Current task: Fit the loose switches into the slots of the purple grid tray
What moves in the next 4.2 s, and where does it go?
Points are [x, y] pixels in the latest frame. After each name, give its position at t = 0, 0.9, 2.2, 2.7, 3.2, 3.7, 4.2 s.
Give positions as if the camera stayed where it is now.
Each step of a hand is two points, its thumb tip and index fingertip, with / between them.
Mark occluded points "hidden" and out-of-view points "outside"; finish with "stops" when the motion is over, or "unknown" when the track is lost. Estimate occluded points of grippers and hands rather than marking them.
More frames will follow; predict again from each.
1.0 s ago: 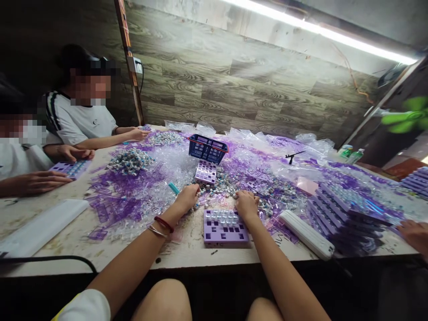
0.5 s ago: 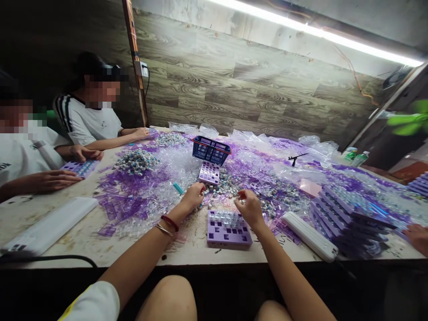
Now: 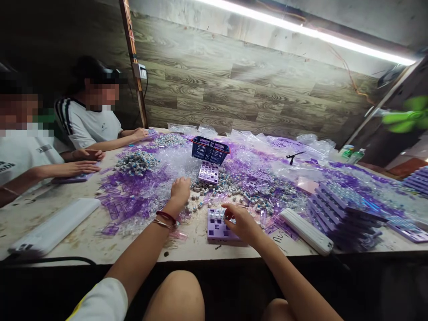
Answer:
left hand: [185, 186]/[190, 183] [216, 191]/[209, 201] [210, 201]/[212, 195] [212, 201]/[212, 196] [214, 203]/[214, 198] [213, 204]/[215, 199] [215, 207]/[217, 203]

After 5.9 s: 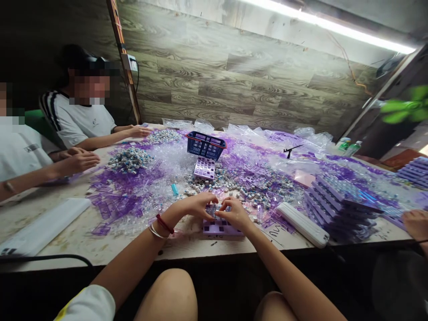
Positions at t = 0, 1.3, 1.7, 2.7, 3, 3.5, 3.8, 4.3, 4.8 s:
purple grid tray: [223, 223] [227, 214] [227, 214] [228, 213] [228, 213] [228, 212] [227, 213] [228, 213] [223, 214]
left hand: [213, 221]/[218, 209] [224, 216]/[229, 201] [221, 218]/[228, 198] [222, 215]/[228, 199] [223, 216]/[228, 199] [222, 214]/[227, 199] [222, 214]/[226, 199] stops
right hand: [216, 212]/[220, 213] [225, 210]/[230, 197] [225, 212]/[232, 198] [223, 208]/[230, 199] [224, 210]/[229, 200] [223, 209]/[229, 199] [225, 213]/[229, 199] [227, 211]/[229, 197] [224, 214]/[225, 195]

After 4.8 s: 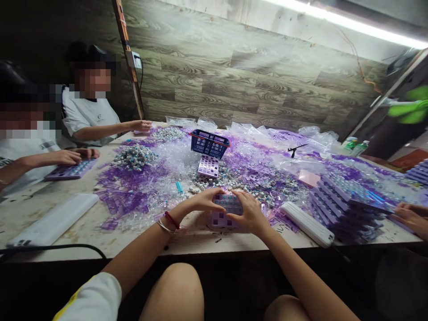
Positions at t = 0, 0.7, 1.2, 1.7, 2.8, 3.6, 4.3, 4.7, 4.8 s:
left hand: [227, 211]/[228, 198] [201, 190]/[204, 192] [200, 188]/[202, 190] [222, 205]/[224, 198] [193, 184]/[196, 182] [198, 183]/[199, 183] [207, 184]/[209, 181] [215, 189]/[213, 187] [216, 191]/[214, 189]
right hand: [229, 212]/[229, 193] [224, 218]/[223, 205] [233, 203]/[232, 197] [230, 208]/[225, 200] [217, 225]/[215, 225] [237, 218]/[233, 220] [233, 217]/[229, 219] stops

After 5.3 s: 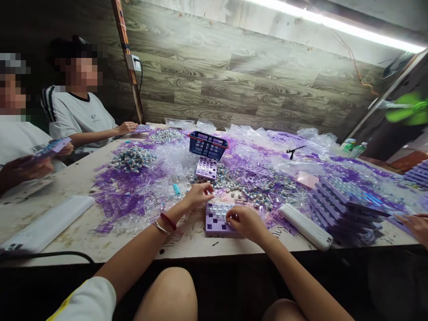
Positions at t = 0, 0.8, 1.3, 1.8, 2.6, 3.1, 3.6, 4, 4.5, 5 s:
left hand: [213, 196]/[213, 193] [229, 218]/[227, 214] [229, 221]/[226, 217] [228, 222]/[225, 218] [230, 225]/[225, 221] [224, 226]/[227, 205] [223, 222]/[232, 197] stops
right hand: [230, 219]/[226, 222] [231, 212]/[230, 212] [232, 213]/[229, 214] [233, 213]/[232, 213] [228, 217]/[233, 208] [228, 217]/[233, 209] [229, 215]/[238, 195] [227, 215]/[237, 198] stops

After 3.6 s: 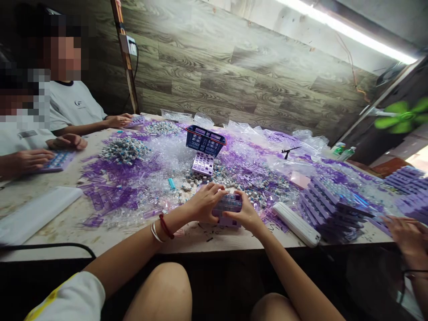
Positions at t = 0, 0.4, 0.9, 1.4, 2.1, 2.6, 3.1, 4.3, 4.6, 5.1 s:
purple grid tray: [222, 210] [221, 208] [221, 209] [222, 210] [221, 209] [220, 211] [220, 212] [214, 221] stops
left hand: [218, 218]/[229, 194] [219, 217]/[227, 194] [221, 218]/[228, 194] [220, 217]/[227, 196] [221, 217]/[227, 194] [220, 216]/[227, 196] [219, 217]/[227, 196] [202, 187]/[204, 188] [190, 183]/[193, 184] [196, 188]/[202, 186]
right hand: [224, 212]/[234, 192] [223, 212]/[233, 195] [222, 214]/[233, 195] [222, 213]/[234, 197] [222, 212]/[233, 196] [220, 214]/[229, 196] [221, 215]/[229, 198] [248, 201]/[246, 200] stops

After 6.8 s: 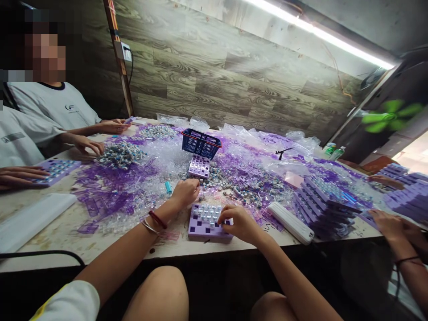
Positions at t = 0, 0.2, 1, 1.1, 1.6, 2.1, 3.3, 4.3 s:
left hand: [199, 187]/[198, 188] [200, 187]/[199, 188] [213, 203]/[214, 196] [213, 204]/[215, 198] [216, 207]/[216, 202] [217, 207]/[217, 204] [217, 208]/[217, 205] [221, 220]/[220, 213]
right hand: [225, 225]/[217, 227] [223, 225]/[217, 227] [221, 223]/[216, 227] [220, 222]/[215, 226] [220, 221]/[216, 224] [219, 221]/[216, 224] [219, 220]/[216, 223] [222, 216]/[222, 214]

